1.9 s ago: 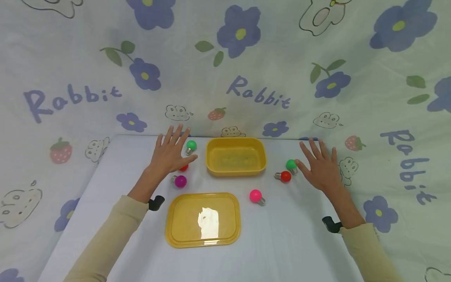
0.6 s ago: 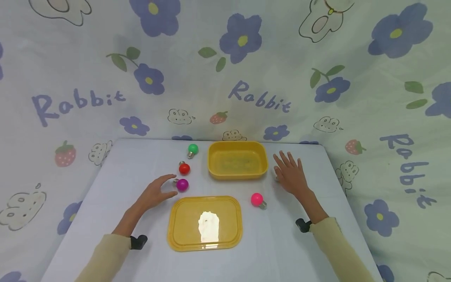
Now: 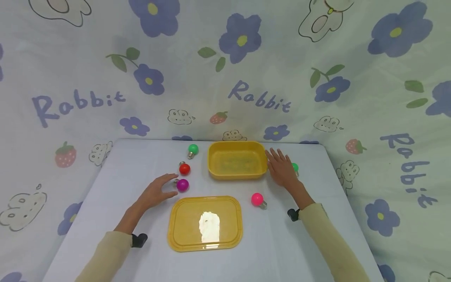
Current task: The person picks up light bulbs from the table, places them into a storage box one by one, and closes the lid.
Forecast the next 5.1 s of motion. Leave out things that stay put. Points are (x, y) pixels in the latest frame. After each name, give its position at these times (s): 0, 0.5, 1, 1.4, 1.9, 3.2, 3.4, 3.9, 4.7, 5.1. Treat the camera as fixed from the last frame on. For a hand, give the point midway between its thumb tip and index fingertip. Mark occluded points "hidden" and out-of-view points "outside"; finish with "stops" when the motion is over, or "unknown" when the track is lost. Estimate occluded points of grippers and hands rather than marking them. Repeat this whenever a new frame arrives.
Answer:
purple light bulb: (182, 185) (182, 185) (182, 185) (182, 184) (182, 184) (217, 168) (223, 166) (236, 161) (250, 165) (256, 166)
left hand: (169, 186) (172, 185) (175, 185) (174, 186) (174, 186) (209, 169) (217, 167) (230, 162) (246, 166) (250, 166)

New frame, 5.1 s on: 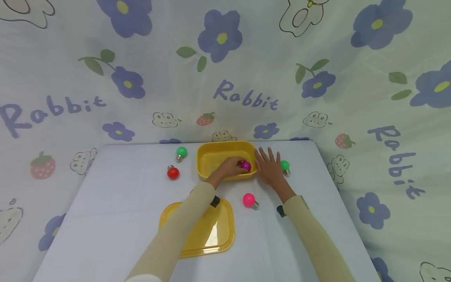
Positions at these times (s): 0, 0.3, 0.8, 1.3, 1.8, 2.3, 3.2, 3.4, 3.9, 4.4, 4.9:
red light bulb: (173, 172) (173, 172) (173, 172) (173, 172) (173, 172) (173, 172) (174, 171) (174, 171) (174, 167) (194, 157) (214, 160)
left hand: (240, 167) (240, 168) (239, 168) (233, 164) (202, 146) (167, 153) (163, 169) (164, 170) (166, 167) (187, 157) (208, 159)

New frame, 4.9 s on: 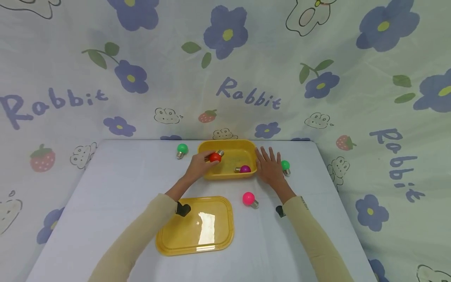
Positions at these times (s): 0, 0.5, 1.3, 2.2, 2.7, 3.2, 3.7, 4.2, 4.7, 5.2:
red light bulb: (216, 157) (230, 158) (239, 159) (238, 162) stops
left hand: (209, 156) (225, 157) (234, 159) (234, 161) (233, 161) (232, 162) (219, 160) (189, 148) (175, 145) (172, 146)

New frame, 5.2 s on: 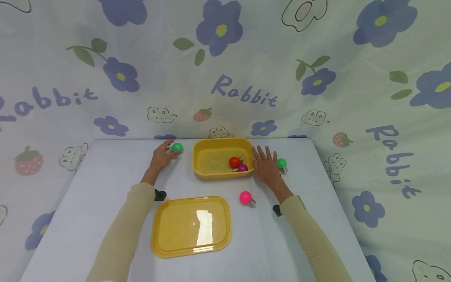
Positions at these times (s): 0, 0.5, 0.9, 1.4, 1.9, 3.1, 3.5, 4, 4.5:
green light bulb: (178, 148) (178, 148) (178, 149) (179, 147) (191, 142) (224, 153) (225, 153) stops
left hand: (166, 146) (168, 147) (169, 148) (170, 147) (183, 141) (217, 152) (219, 152) stops

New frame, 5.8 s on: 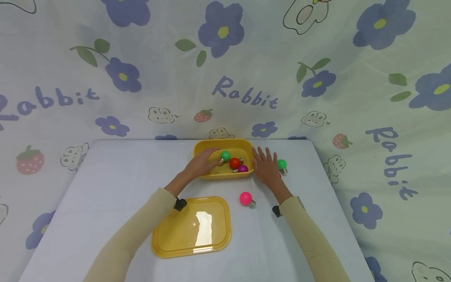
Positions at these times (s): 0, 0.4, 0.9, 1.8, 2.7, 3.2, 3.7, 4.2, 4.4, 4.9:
pink light bulb: (246, 199) (246, 199) (246, 199) (246, 199) (246, 199) (245, 199) (248, 195) (247, 178) (244, 171) (239, 158)
left hand: (211, 155) (197, 154) (190, 153) unknown

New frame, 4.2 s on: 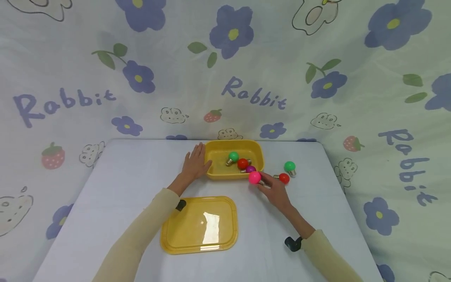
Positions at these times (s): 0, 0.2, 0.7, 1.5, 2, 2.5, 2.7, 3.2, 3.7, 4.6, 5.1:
pink light bulb: (255, 178) (252, 171) (247, 158) (240, 147) (239, 149) stops
right hand: (249, 180) (246, 173) (241, 158) (232, 149) (231, 150) (232, 152) (232, 152) (232, 152) (236, 151) (259, 163) (274, 176)

